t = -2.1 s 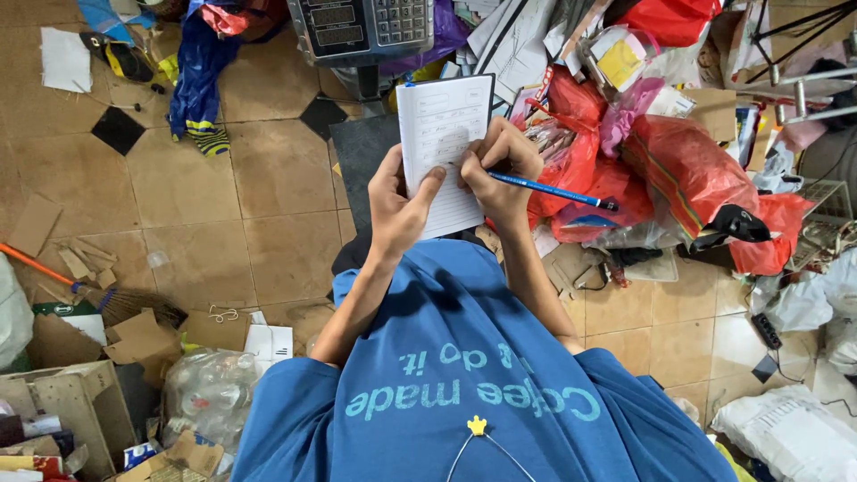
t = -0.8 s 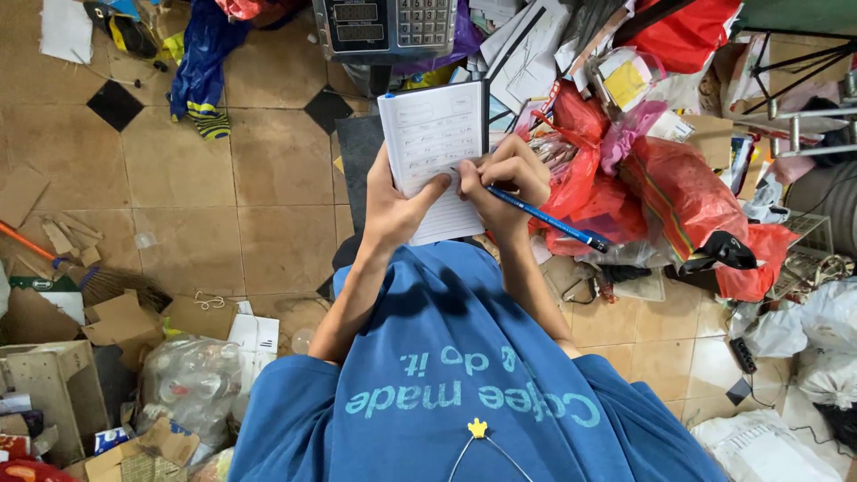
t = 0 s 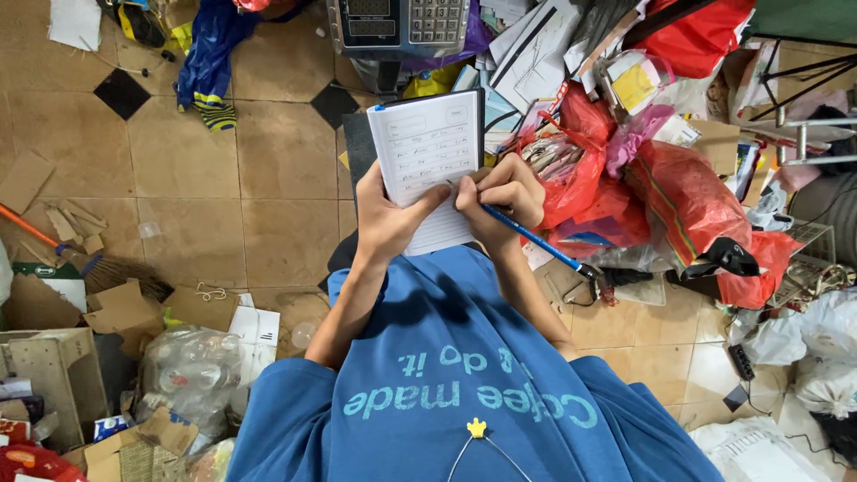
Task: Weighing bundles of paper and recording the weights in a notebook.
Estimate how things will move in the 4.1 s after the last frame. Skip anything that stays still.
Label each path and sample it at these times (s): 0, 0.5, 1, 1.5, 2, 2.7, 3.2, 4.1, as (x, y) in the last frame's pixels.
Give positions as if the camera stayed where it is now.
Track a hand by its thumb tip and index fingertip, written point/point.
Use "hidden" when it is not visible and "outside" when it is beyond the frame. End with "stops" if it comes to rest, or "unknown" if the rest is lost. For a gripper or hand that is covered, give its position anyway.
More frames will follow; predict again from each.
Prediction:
black-covered notebook: (431, 170) (422, 175) (420, 171) (416, 170) (423, 163) (429, 160) (429, 160) (414, 175)
blue pencil: (522, 232) (513, 231) (508, 225) (521, 211) (524, 205) (535, 203) (545, 202) (527, 223)
left hand: (445, 190)/(426, 157) (438, 194)/(419, 160) (435, 191)/(417, 157) (434, 188)/(415, 158) (441, 182)/(422, 149) (447, 179)/(428, 146) (446, 180)/(425, 144) (429, 189)/(405, 157)
right hand: (463, 173)/(488, 196) (452, 177)/(478, 198) (449, 173)/(474, 194) (452, 167)/(477, 188) (460, 162)/(485, 183) (477, 155)/(497, 178) (490, 158)/(509, 179) (469, 165)/(488, 189)

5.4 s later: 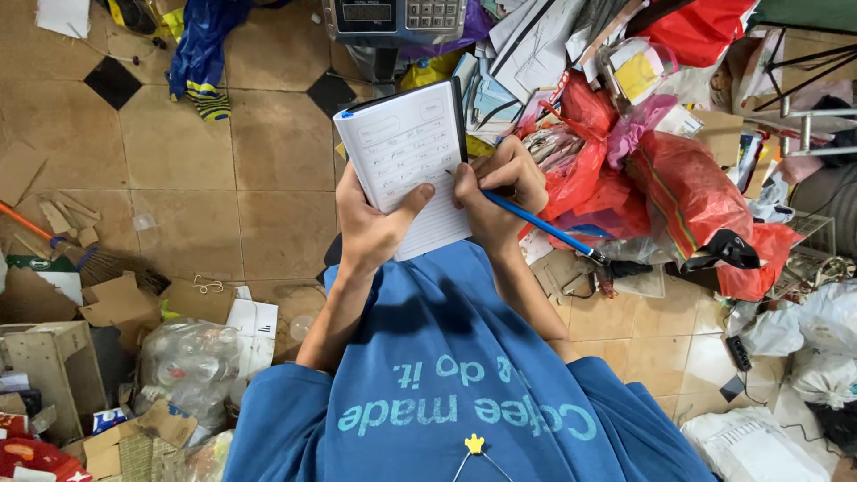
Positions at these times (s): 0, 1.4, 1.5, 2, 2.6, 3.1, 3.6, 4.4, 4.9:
blue pencil: (528, 217) (540, 202) (543, 201) (551, 195) (556, 201) (556, 203) (556, 209) (556, 200) (582, 192)
left hand: (429, 187)/(401, 151) (428, 180)/(403, 143) (430, 181)/(404, 142) (429, 179)/(401, 142) (437, 181)/(410, 142) (443, 185)/(418, 145) (443, 188)/(417, 146) (442, 182)/(416, 140) (438, 175)/(414, 134)
right hand: (464, 161)/(490, 184) (468, 157)/(495, 178) (473, 155)/(498, 176) (480, 152)/(501, 170) (473, 157)/(501, 173) (472, 159)/(501, 178) (473, 160)/(501, 180) (477, 156)/(503, 174) (506, 149)/(522, 175)

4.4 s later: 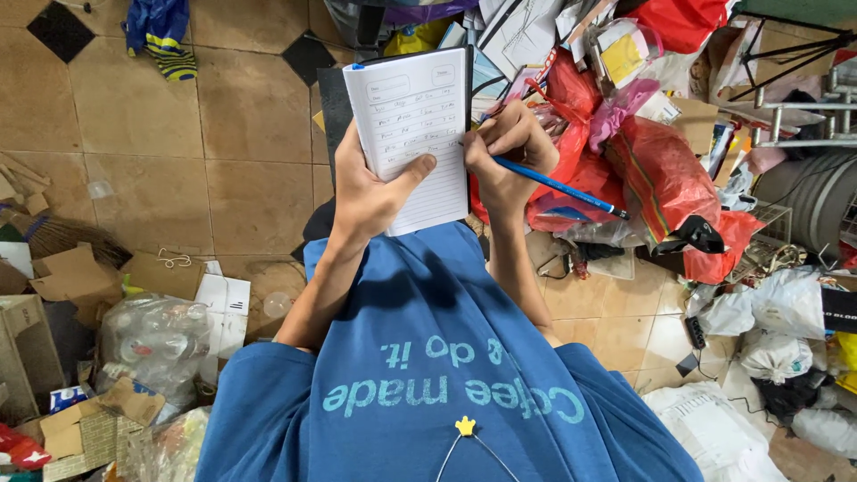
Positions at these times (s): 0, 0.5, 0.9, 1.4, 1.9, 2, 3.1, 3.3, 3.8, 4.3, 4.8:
black-covered notebook: (412, 141) (408, 132) (392, 118) (372, 107) (368, 107) (365, 104) (352, 134) (319, 114) (305, 91) (317, 61) (372, 80)
blue pencil: (549, 182) (576, 174) (504, 86) (455, 85) (446, 93) (440, 96) (454, 107) (405, 87) (332, 76) (348, 78) hidden
left hand: (434, 158)/(409, 113) (430, 151)/(406, 105) (416, 138)/(381, 97) (393, 132)/(347, 92) (322, 109)/(371, 95) (338, 119)/(371, 99) (284, 87)/(347, 89) (280, 87)/(344, 88) (284, 89)/(347, 82) (297, 83)/(355, 73) (318, 42)/(344, 42)
right hand: (470, 133)/(497, 153) (502, 127)/(516, 154) (462, 122)/(470, 121) (406, 134)/(426, 103) (379, 145)/(417, 80) (362, 165)/(417, 81) (388, 160)/(432, 106) (359, 135)/(403, 93) (352, 116)/(363, 103) (399, 92)/(397, 66) (379, 146)/(401, 112)

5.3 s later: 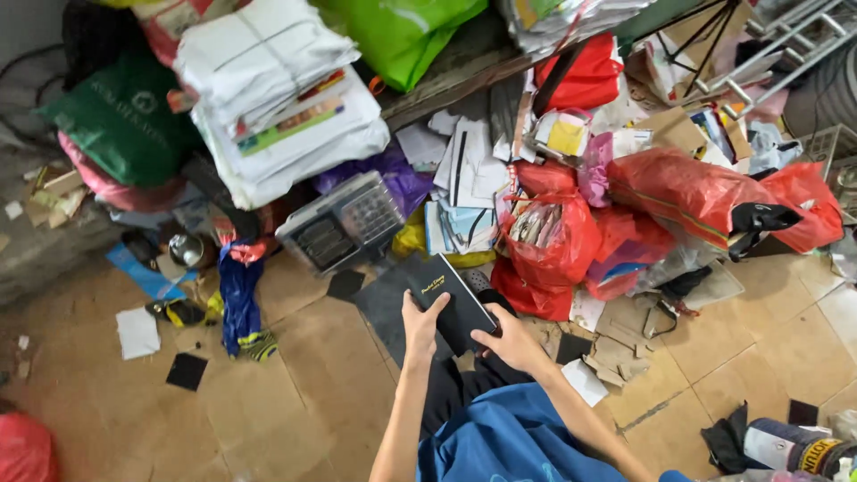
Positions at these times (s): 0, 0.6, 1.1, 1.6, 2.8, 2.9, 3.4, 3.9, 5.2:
black-covered notebook: (450, 303) (505, 87) (485, 50) stops
tied bundle of books with blue cover: hidden outside outside outside outside outside outside outside (484, 252)
left hand: (444, 291)/(429, 280) (461, 247)/(442, 225) (463, 267)/(440, 260) (481, 259)/(464, 253) outside outside outside outside (484, 268)/(442, 283)
right hand: (471, 330)/(472, 318) (499, 127)/(502, 121) (479, 85)/(477, 88) (529, 222)/(531, 223) outside outside outside outside (483, 254)/(488, 253)

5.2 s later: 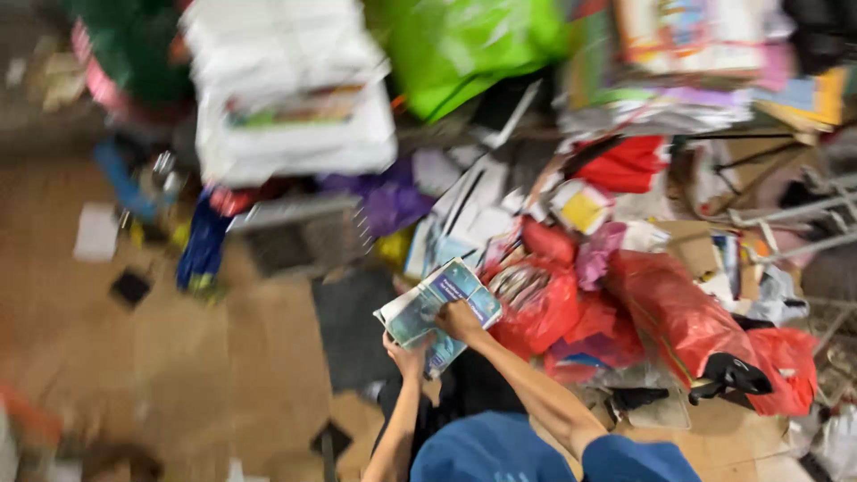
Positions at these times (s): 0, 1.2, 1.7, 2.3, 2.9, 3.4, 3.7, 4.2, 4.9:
tied bundle of books with blue cover: (439, 313) (349, 354) (357, 346) (368, 349) stops
left hand: (431, 332)/(385, 327) (334, 404)/(356, 403) (360, 372)/(364, 372) (312, 302)/(279, 282) (274, 257)/(280, 224) (279, 255)/(277, 206) (300, 247)/(278, 199) (298, 241)/(297, 197) (335, 287)/(333, 252)
right hand: (438, 315)/(443, 315) (356, 368)/(359, 365) (371, 357)/(364, 352) (353, 275)/(333, 236) (358, 256)/(315, 208) (361, 260)/(324, 207) (361, 258)/(324, 201) (377, 234)/(345, 191) (344, 293)/(359, 252)

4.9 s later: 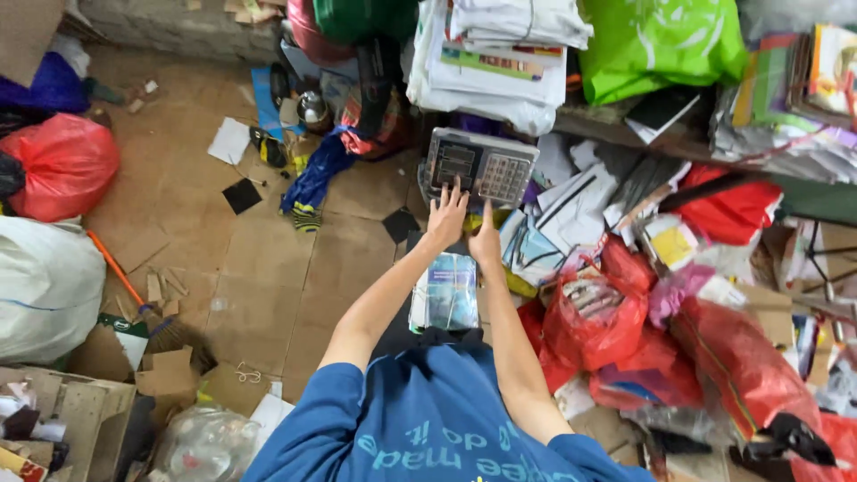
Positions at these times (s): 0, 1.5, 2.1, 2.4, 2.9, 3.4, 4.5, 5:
left hand: (456, 221)/(465, 191) (456, 225)/(457, 196) (453, 178)/(469, 132) (445, 174)/(468, 130) (454, 186)/(469, 135) (457, 186)/(472, 134) (451, 171)/(465, 130) (451, 173)/(468, 136)
right hand: (464, 226)/(491, 194) (477, 219)/(492, 185) (483, 219)/(493, 182) (472, 214)/(496, 180) (467, 224)/(494, 185) (470, 221)/(501, 184) (456, 226)/(484, 190) (469, 212)/(493, 179)

